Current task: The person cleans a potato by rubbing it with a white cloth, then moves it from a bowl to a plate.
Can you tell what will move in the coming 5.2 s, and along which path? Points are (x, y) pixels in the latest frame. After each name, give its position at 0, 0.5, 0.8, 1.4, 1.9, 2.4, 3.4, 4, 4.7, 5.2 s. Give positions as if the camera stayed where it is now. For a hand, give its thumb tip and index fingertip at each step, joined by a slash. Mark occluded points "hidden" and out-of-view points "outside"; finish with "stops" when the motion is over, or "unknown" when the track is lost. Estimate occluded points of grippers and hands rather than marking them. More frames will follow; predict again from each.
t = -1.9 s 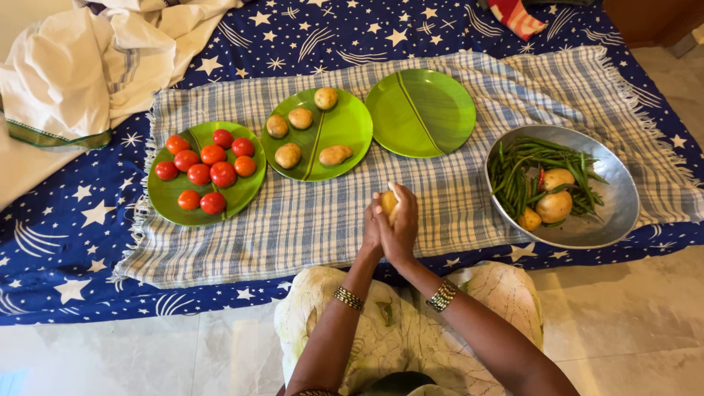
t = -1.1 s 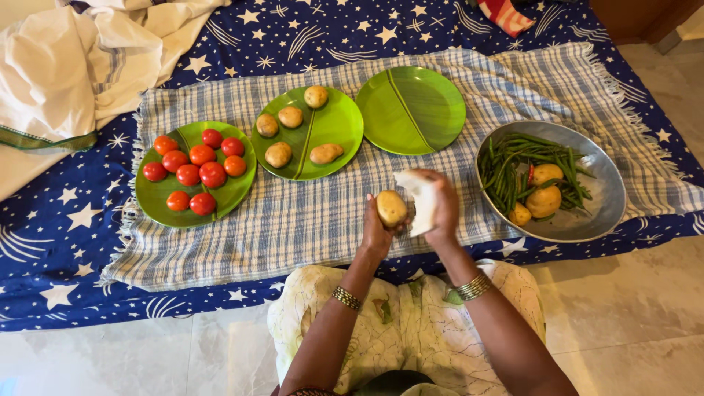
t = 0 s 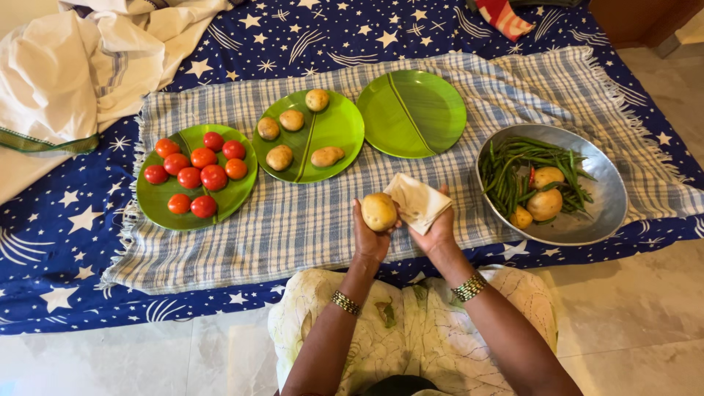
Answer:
large yellow potato: (378, 212) (394, 221) (383, 208) (367, 204) (378, 213) (382, 214) hidden (372, 195) (378, 196) (381, 195)
small white cloth: (417, 202) (408, 205) (408, 211) (407, 207) (417, 194) (401, 198) (385, 196) (436, 189) (416, 192) (429, 184)
left hand: (352, 201)/(385, 199) (375, 195)/(403, 202) (359, 193)/(389, 194) (343, 194)/(373, 189) (358, 195)/(384, 197) (370, 193)/(393, 199) (368, 197)/(388, 194) (360, 189)/(371, 183) (366, 188)/(370, 183) (388, 200)/(374, 179)
right hand: (445, 188)/(413, 185) (433, 186)/(400, 197) (417, 194)/(400, 190) (422, 206)/(405, 188) (448, 177)/(423, 167) (405, 216)/(400, 185) (388, 215)/(375, 207) (444, 186)/(443, 168) (418, 198)/(414, 201) (432, 183)/(429, 179)

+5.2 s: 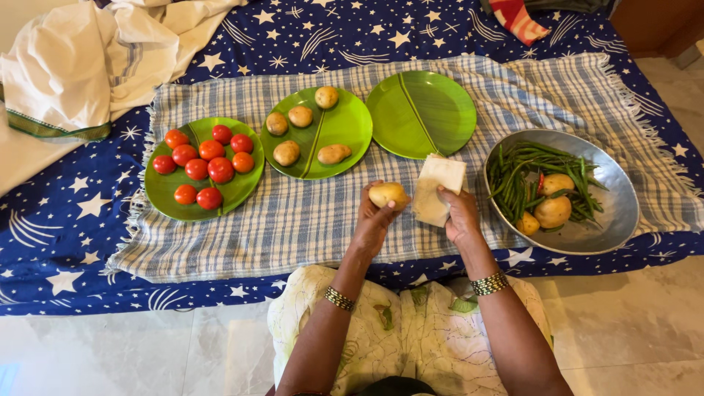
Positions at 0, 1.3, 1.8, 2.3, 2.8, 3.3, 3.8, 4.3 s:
large yellow potato: (388, 197) (387, 196) (373, 187) (370, 189) (374, 193) (389, 205) (365, 192) (391, 202)
small white cloth: (438, 188) (425, 178) (371, 220) (450, 183) (434, 196) (401, 194) (377, 225) (418, 185)
left hand: (395, 202)/(383, 181) (379, 192)/(377, 185) (351, 187)/(382, 185) (347, 187)/(381, 178) (351, 189)/(381, 182) (374, 195)/(389, 188) (348, 193)/(365, 180) (377, 197)/(384, 186)
right hand: (440, 187)/(438, 183) (431, 190)/(429, 174) (384, 218)/(368, 217) (453, 187)/(455, 178) (442, 190)/(442, 180) (419, 196)/(406, 189) (383, 226)/(373, 221) (429, 187)/(422, 177)

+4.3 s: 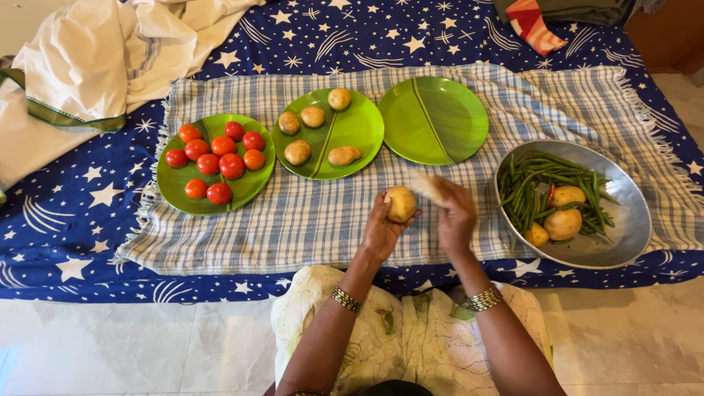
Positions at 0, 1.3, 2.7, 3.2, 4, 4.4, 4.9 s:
large yellow potato: (399, 205) (382, 190) hidden (401, 201) (387, 198) (411, 213) (398, 201)
small white cloth: (428, 189) (391, 207) (400, 211) (446, 204) (400, 210) (419, 202) (413, 206)
left hand: (386, 199)/(393, 188) (364, 197)/(383, 190) (415, 225)/(401, 195) (411, 219)/(394, 182) (407, 215)/(386, 181) (420, 232)/(411, 193) (417, 223)/(405, 185)
right hand: (438, 192)/(432, 182) (398, 215)/(388, 213) (411, 209)/(402, 213) (454, 198)/(453, 187) (412, 213)/(399, 203) (427, 200)/(416, 191) (418, 208)/(405, 201)

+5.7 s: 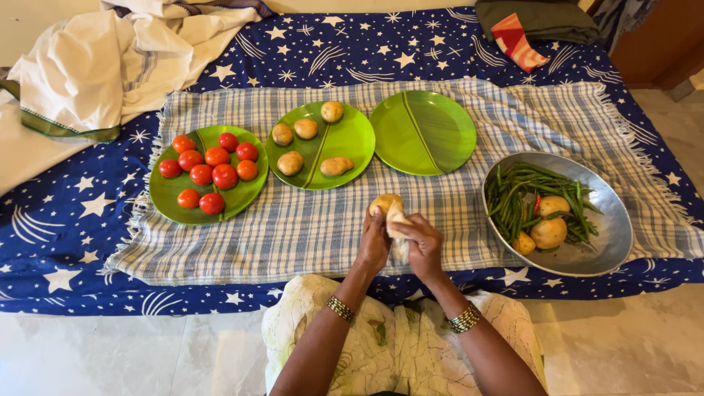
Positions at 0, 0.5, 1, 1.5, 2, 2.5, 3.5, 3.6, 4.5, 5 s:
large yellow potato: (383, 207) (399, 229) (388, 213) (378, 211) (385, 214) (368, 211) (369, 206) (372, 210) (378, 209) (390, 212)
small white cloth: (398, 223) (398, 216) (419, 215) (397, 223) (409, 212) (418, 217) (395, 230) (399, 229) (441, 202) (440, 200)
left hand: (375, 207)/(387, 199) (390, 210)/(401, 210) (378, 205)/(383, 208) (359, 202)/(385, 205) (375, 202)/(379, 200) (352, 201)/(364, 204) (350, 200)/(364, 190) (352, 198)/(367, 194) (381, 211)/(372, 190) (387, 213)/(380, 193)
right hand: (407, 227)/(394, 222) (414, 213)/(403, 201) (425, 211)/(416, 200) (402, 232)/(387, 233) (417, 211)/(408, 207) (428, 210)/(419, 201) (397, 235)/(384, 241) (407, 229)/(398, 230) (440, 203)/(449, 191) (444, 203)/(446, 192)

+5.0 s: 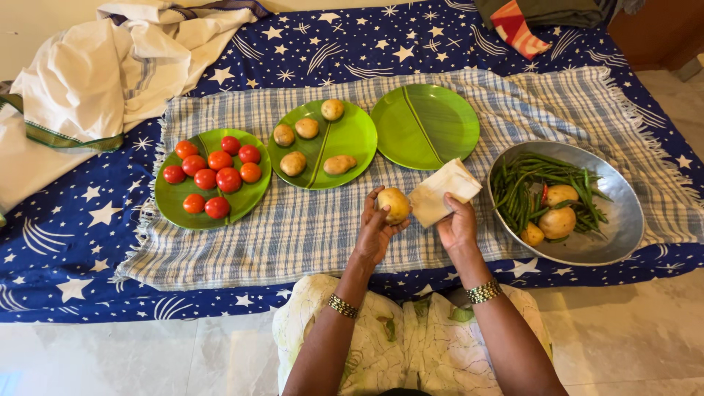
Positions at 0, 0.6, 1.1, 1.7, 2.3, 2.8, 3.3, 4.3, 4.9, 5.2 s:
large yellow potato: (393, 206) (390, 204) (389, 206) (388, 209) (396, 227) (413, 232) (436, 244) (409, 265) hidden hidden
small white cloth: (443, 191) (436, 204) (397, 224) (434, 199) (413, 246) (499, 278) (444, 218) (422, 260) (435, 281) (440, 296)
left hand: (390, 207)/(382, 187) (403, 215)/(384, 186) (414, 231)/(402, 200) (399, 224)/(387, 193) (408, 243)/(393, 210) (426, 242)/(409, 210) (430, 256)/(429, 221) (391, 268)/(400, 240) (422, 269)/(439, 259) (432, 266)/(445, 257)
right hand: (447, 194)/(449, 182) (429, 204)/(429, 194) (398, 225)/(390, 224) (433, 197)/(433, 188) (416, 247)/(410, 244) (503, 276)/(502, 267) (452, 225)/(453, 207) (431, 259)/(429, 246) (432, 278)/(426, 272) (446, 302)/(434, 286)

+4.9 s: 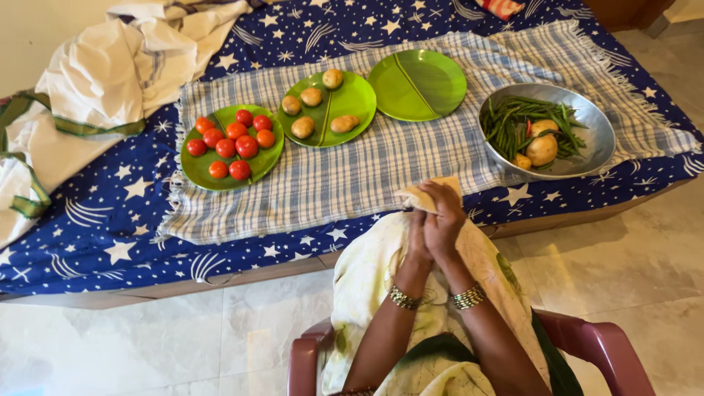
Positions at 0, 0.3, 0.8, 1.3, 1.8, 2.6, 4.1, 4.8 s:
large yellow potato: hidden hidden hidden hidden (395, 155) (398, 166) (401, 202) hidden
small white cloth: (429, 195) (434, 204) (427, 210) (425, 197) (422, 165) (408, 183) (401, 187) (392, 190)
left hand: (418, 201)/(432, 194) (426, 202)/(437, 194) (420, 210)/(433, 206) (414, 198)/(425, 189) (391, 163)/(380, 147) (401, 179)/(388, 155) (398, 199)/(398, 180) (389, 197)/(390, 183)
right hand: (426, 193)/(421, 187) (439, 209)/(428, 195) (430, 216)/(418, 206) (430, 197)/(422, 191) (423, 165)/(419, 156) (419, 182)/(413, 173) (412, 185)/(405, 173) (401, 188)/(392, 180)

